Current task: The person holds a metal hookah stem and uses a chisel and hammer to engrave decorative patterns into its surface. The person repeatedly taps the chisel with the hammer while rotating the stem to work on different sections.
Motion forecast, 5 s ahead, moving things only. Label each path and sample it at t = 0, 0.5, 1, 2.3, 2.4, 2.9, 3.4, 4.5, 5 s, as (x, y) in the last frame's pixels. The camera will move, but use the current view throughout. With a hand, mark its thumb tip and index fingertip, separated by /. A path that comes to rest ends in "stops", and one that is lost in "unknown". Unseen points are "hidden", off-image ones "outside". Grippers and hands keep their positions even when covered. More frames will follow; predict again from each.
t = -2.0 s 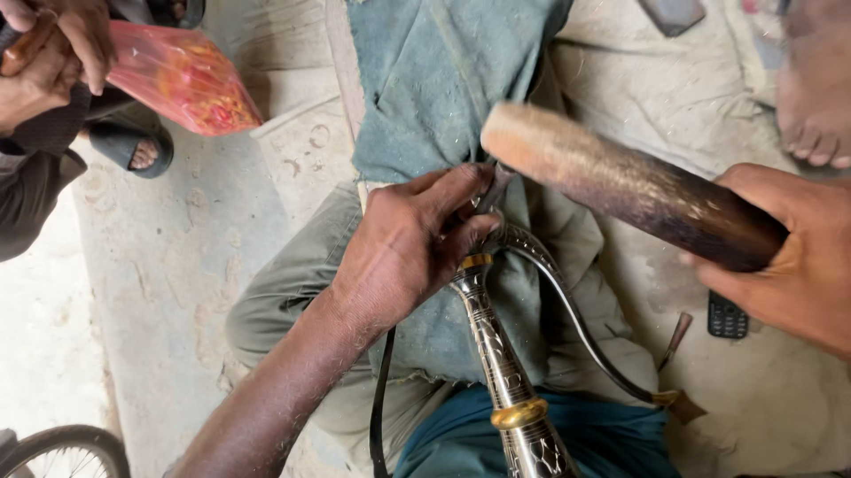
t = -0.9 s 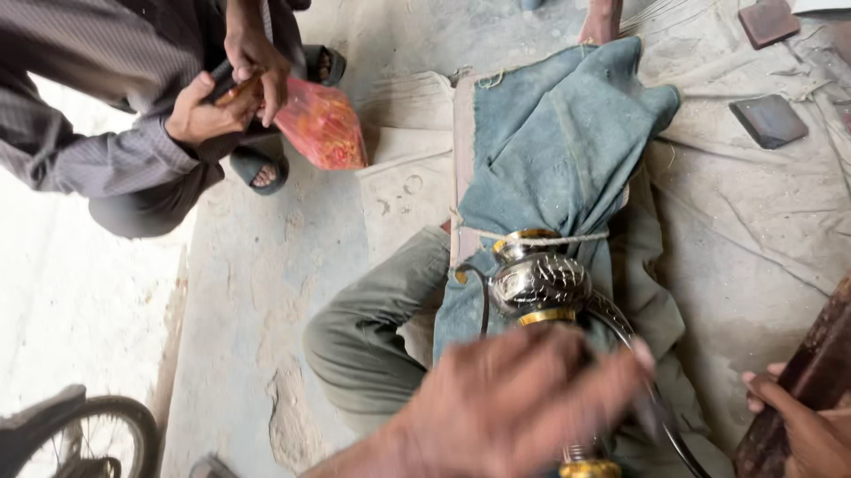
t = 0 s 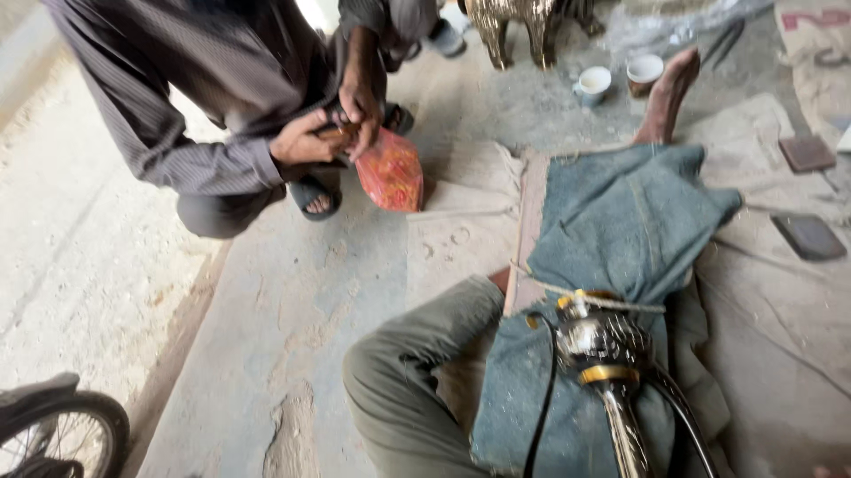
small steel chisel: (631, 311) (599, 272) (602, 274) (586, 301) (596, 300) (659, 314) (632, 304) (672, 315) (683, 354)
wooden stick mallet: outside outside outside (762, 364) outside (826, 429) outside (778, 381) (828, 452)
left hand: (579, 275)/(620, 238) (602, 312)/(596, 277) (609, 305)/(603, 256) (597, 314)/(581, 299) (602, 321)/(598, 298) (630, 335)/(658, 305) (625, 329)/(644, 294) (646, 331)/(679, 307) (664, 348)/(725, 348)
right hand: (719, 411)/(736, 413) (842, 470)/outside (818, 439)/(841, 399) (816, 426)/(829, 374) (817, 426)/(834, 380) outside outside (734, 445)/(770, 421) (736, 413)/(756, 425)

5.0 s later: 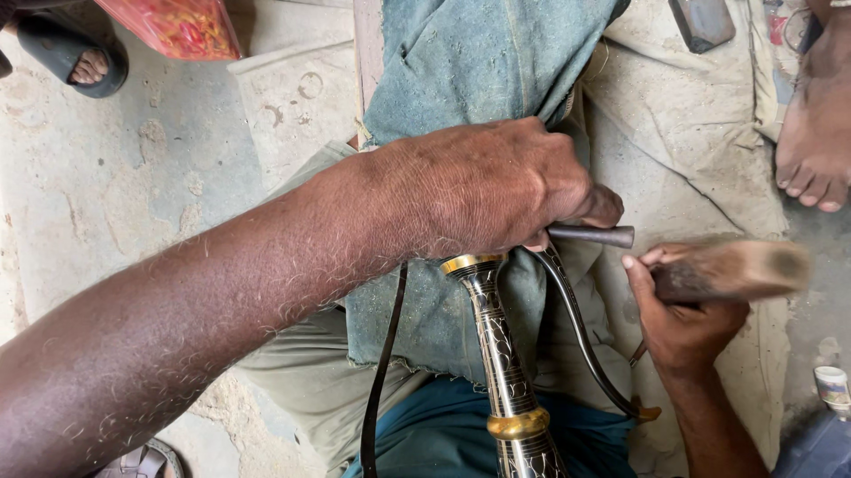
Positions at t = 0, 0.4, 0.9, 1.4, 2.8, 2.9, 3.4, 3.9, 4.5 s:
small steel chisel: (582, 234) (584, 253) (558, 200) (562, 211) (393, 80) (383, 74) (386, 105) (533, 207) (557, 238)
wooden stick mallet: (718, 275) (664, 284) (615, 241) (789, 295) hidden hidden hidden hidden outside
left hand: (562, 233)/(626, 216) (592, 223)/(592, 247) (528, 211)/(565, 174) (529, 212)/(577, 178) (398, 94)/(396, 105) (389, 93)/(390, 100) (391, 126)/(396, 103) (500, 235)/(549, 181) (525, 187)/(596, 190)
right hand: (640, 258)/(657, 265) (641, 257)/(657, 266) (627, 269)/(650, 257) (699, 266)/(731, 256) (521, 459)/(549, 437) (546, 464)/(581, 442) (810, 363)/(811, 339) (703, 312)/(758, 294) (698, 288)/(730, 291)

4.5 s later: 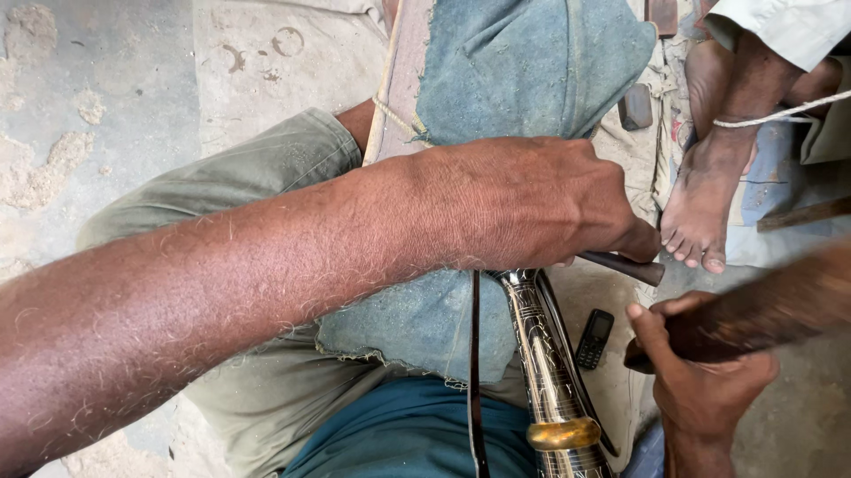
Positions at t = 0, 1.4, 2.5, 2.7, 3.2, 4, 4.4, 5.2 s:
small steel chisel: (616, 263) (578, 312) (591, 244) (591, 237) (595, 244) (603, 215) (519, 150) (516, 130)
wooden stick mallet: (751, 316) (643, 339) (769, 323) (744, 283) (740, 278) (746, 327) (609, 269) outside
left hand: (601, 216)/(652, 230) (574, 280)/(555, 262) (559, 246)/(626, 217) (558, 251)/(628, 215) (553, 259)/(623, 227) (566, 219)/(621, 195) (513, 192)/(517, 150) (510, 189)/(520, 122)
right hand: (639, 311)/(665, 315) (607, 314)/(627, 321) (669, 315)/(699, 309) (676, 319)/(700, 313) (649, 312)/(671, 299) (650, 316)/(670, 319) (614, 320)/(634, 297) (788, 161)/(792, 168)

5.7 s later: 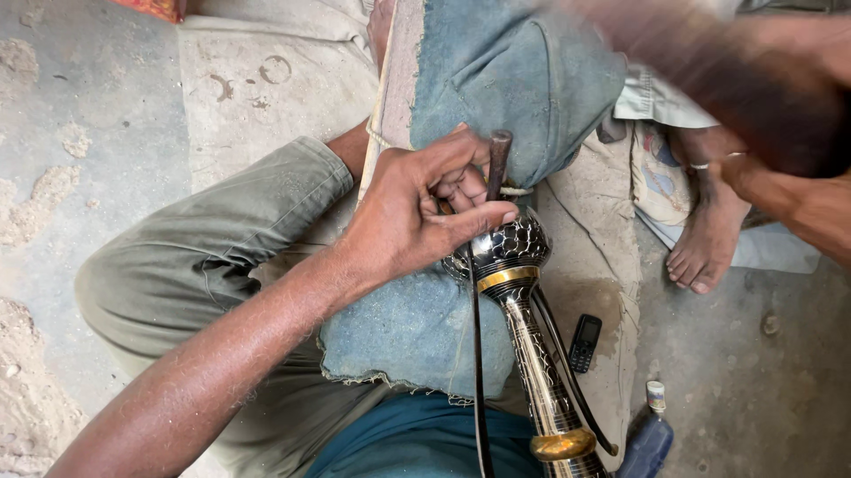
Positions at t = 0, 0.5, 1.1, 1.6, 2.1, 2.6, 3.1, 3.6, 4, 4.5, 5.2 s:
engraved metal hookah stem with gold rings: (527, 335) (527, 335) (527, 335) (527, 335) (470, 356) (469, 352) (451, 344) (436, 327) stops
small steel chisel: (497, 167) (499, 169) (468, 221) (467, 369) (338, 334) (495, 173) (508, 191) (588, 178) (568, 205) (555, 219) (520, 168)
wooden stick mallet: (718, 77) (675, 98) (661, 180) (587, 301) (642, 306) (651, 320) (630, 296) (624, 321) (682, 308) (614, 218) (622, 165)
left hand: (508, 215)/(482, 190) (504, 215)/(482, 198) (505, 234)/(488, 222) (508, 404)/(488, 369) (360, 347)/(345, 322) (502, 201)/(509, 177) (480, 215)/(509, 199) (567, 215)/(558, 200) (539, 244)/(569, 201) (534, 239)/(570, 195) (518, 210)/(517, 156)
right hand: (731, 189)/(735, 177) (737, 196)/(731, 171) (699, 237)/(691, 177) (564, 335)/(563, 304) (578, 367)/(591, 316) (580, 363)/(594, 310) (564, 357)/(577, 305) (590, 375)/(612, 318) (600, 348)/(620, 329) (605, 292)/(623, 261) (654, 246)/(651, 190)

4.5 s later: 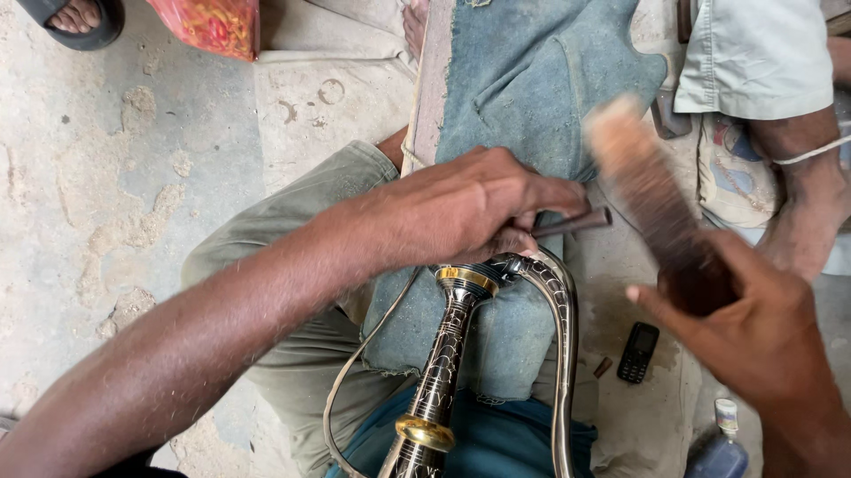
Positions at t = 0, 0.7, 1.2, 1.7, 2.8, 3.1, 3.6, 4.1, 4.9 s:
small steel chisel: (569, 226) (522, 177) (574, 205) (495, 176) (573, 257) (575, 283) (566, 281) (586, 225) (578, 261)
wooden stick mallet: (662, 219) (666, 162) (766, 268) (679, 107) (717, 314) (737, 370) (706, 351) (722, 351) (653, 332)
left hand: (544, 247)/(588, 200) (521, 219)/(517, 165) (554, 228)/(576, 200) (507, 220)/(489, 167) (545, 242)/(589, 238) (568, 260)/(588, 270) (564, 251)/(584, 270) (549, 253)/(619, 205) (551, 260)/(613, 249)
right hand: (647, 301)/(672, 267) (705, 253)/(701, 189) (672, 321)/(700, 301) (705, 220)/(720, 177) (645, 346)/(676, 331) (609, 351)/(630, 355) (609, 347)/(630, 347) (643, 364)/(697, 333) (599, 373)/(633, 357)

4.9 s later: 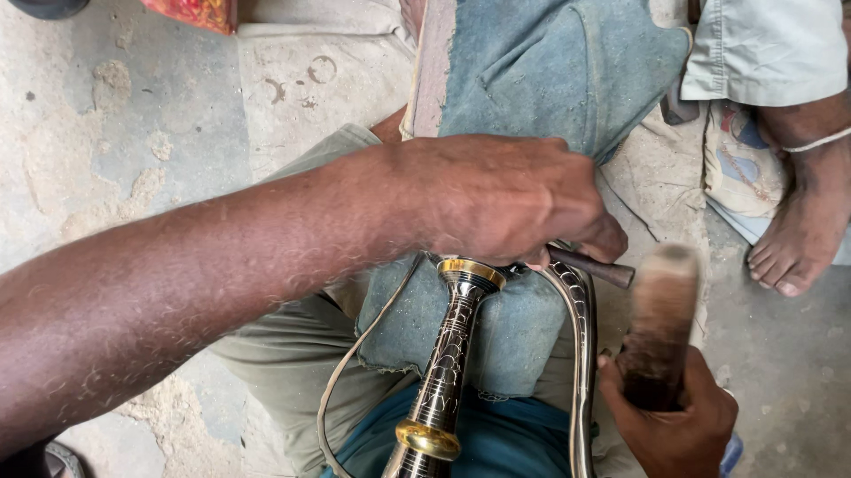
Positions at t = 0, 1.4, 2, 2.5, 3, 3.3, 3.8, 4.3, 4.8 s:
small steel chisel: (588, 266) (463, 175) (438, 196) (439, 162) (604, 219) (603, 229) (606, 239) (586, 185) (546, 152)
wooden stick mallet: (660, 332) (790, 48) (723, 31) (822, 34) (735, 286) (666, 263) (685, 280) (744, 259) (768, 130)
left hand: (559, 265)/(625, 254) (486, 211)/(458, 166) (476, 220)/(442, 193) (481, 194)/(462, 171) (576, 241)/(622, 203) (562, 258)/(637, 218) (569, 260)/(632, 230) (561, 222)/(588, 174) (535, 199)/(540, 134)
right hand: (603, 373)/(638, 358) (679, 200)/(699, 160) (685, 153)/(703, 106) (735, 166)/(741, 154) (605, 334)/(643, 304) (611, 318)/(635, 296) (626, 326)/(654, 297) (670, 280)/(700, 250) (703, 167)/(716, 146)

